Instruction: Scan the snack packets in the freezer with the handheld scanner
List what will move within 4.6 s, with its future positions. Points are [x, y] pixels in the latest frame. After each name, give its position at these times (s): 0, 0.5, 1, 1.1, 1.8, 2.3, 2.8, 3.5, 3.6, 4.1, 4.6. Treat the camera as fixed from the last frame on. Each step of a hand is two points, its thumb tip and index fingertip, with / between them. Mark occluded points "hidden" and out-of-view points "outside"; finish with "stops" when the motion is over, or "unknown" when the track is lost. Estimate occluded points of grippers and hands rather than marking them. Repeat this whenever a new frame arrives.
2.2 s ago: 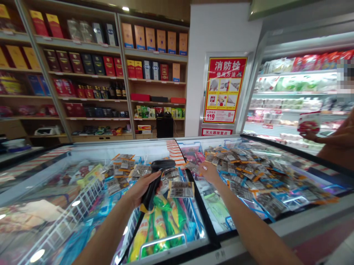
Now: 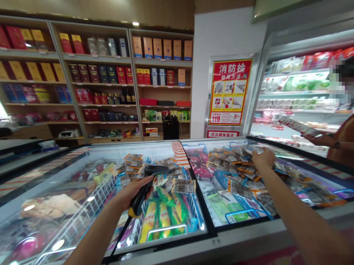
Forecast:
black and yellow barcode scanner: [145, 185] [136, 187] [154, 185] [159, 184] [162, 184] [159, 180] [145, 183] [138, 192] [139, 193] [145, 192] [162, 185]
orange-edged snack packet: [184, 186] [184, 186] [197, 167] [198, 167] [199, 165] [207, 158] hidden hidden hidden hidden hidden
blue-edged snack packet: hidden hidden hidden hidden hidden hidden hidden hidden [174, 173] [194, 166] [200, 163]
left hand: [155, 177]/[153, 186] [144, 176]/[144, 182] [163, 176]/[162, 185] [167, 175]/[166, 184] [171, 177]/[169, 187] [168, 172]/[165, 180] [155, 172]/[153, 181] [148, 180]/[146, 188] [149, 181]/[146, 190] [155, 180]/[153, 189] [169, 177]/[168, 188]
right hand: [252, 151]/[256, 146] [175, 178]/[179, 174] [197, 171]/[200, 165] [198, 170]/[201, 164] [200, 170]/[203, 162] [208, 162]/[212, 157] [250, 152]/[261, 153] [186, 165]/[190, 166] [177, 169]/[182, 169] [199, 165]/[199, 164] [204, 165]/[205, 164]

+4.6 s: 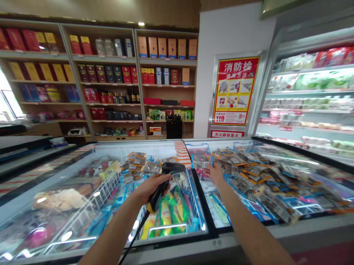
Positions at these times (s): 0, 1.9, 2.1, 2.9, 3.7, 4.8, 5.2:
black and yellow barcode scanner: [163, 183] [151, 178] [147, 181] [159, 181] [165, 178] [166, 175] [166, 175]
blue-edged snack packet: hidden hidden [171, 171] [198, 156] [201, 158] [199, 156] [197, 156]
left hand: [171, 175]/[170, 186] [158, 168]/[157, 175] [154, 170]/[153, 179] [167, 172]/[165, 180] [174, 170]/[172, 180] [172, 176]/[169, 179] [172, 178]/[168, 180]
right hand: [206, 164]/[207, 163] [216, 154]/[217, 151] unknown

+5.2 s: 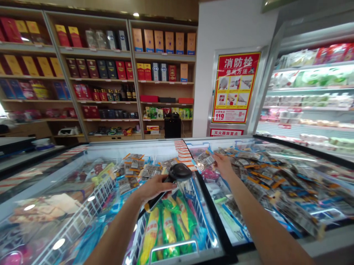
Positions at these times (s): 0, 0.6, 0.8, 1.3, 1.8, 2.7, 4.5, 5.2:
black and yellow barcode scanner: [170, 183] [171, 185] [172, 187] [170, 187] [167, 184] [164, 182] [150, 177] [150, 177]
blue-edged snack packet: [205, 159] [203, 161] [204, 162] [205, 161] [208, 158] [197, 158] hidden hidden
left hand: [177, 186]/[172, 189] [179, 188]/[174, 191] [179, 191]/[175, 192] [178, 190]/[173, 194] [175, 185]/[170, 192] [172, 173]/[173, 179] [156, 165]/[155, 173] [156, 165]/[156, 173]
right hand: [212, 155]/[210, 154] [212, 154]/[210, 153] [212, 154]/[210, 153] [212, 153]/[211, 153] [215, 152]/[214, 151] [202, 164]/[206, 162] [233, 148]/[233, 144] unknown

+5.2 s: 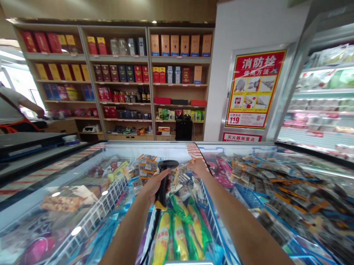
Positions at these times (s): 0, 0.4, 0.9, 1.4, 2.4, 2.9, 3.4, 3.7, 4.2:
black and yellow barcode scanner: [164, 182] [178, 185] [183, 189] [189, 191] [189, 188] [185, 185] [170, 181] [162, 179] [144, 191]
orange-edged snack packet: hidden [215, 160] [215, 161] [212, 158] [210, 159] [212, 160] [246, 167] hidden hidden
left hand: [171, 169]/[170, 178] [185, 175]/[185, 184] [190, 180]/[189, 188] [191, 175]/[197, 184] [190, 173]/[196, 181] [187, 171]/[191, 178] [176, 168]/[176, 177] [168, 166]/[167, 174] [151, 175]/[152, 185]

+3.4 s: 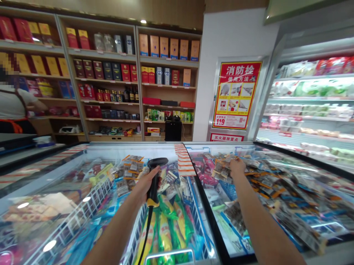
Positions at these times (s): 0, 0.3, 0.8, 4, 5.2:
black and yellow barcode scanner: [154, 179] [146, 178] [127, 189] [232, 207] [296, 187]
left hand: [160, 167]/[160, 175] [152, 165]/[151, 173] [135, 174]/[136, 183] [175, 166]/[175, 166] [178, 167]/[173, 162]
right hand: [233, 155]/[234, 153] [217, 155]/[221, 150] [155, 177]/[158, 174] [228, 189]/[222, 194] [282, 169]/[277, 181]

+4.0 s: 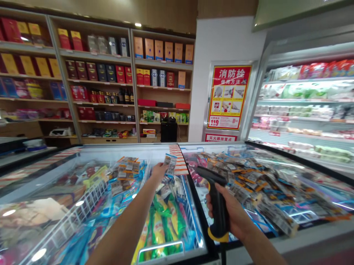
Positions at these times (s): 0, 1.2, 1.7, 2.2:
black and yellow barcode scanner: [216, 200] [270, 180] [194, 170] [194, 177]
orange-edged snack packet: hidden hidden [119, 175] [140, 188]
left hand: [168, 166]/[168, 166] [171, 167]/[167, 163] [124, 189]/[112, 187] [140, 192]/[140, 194]
right hand: [214, 184]/[209, 190] [259, 165]/[256, 176] [189, 159]/[190, 171] [186, 168]/[188, 179]

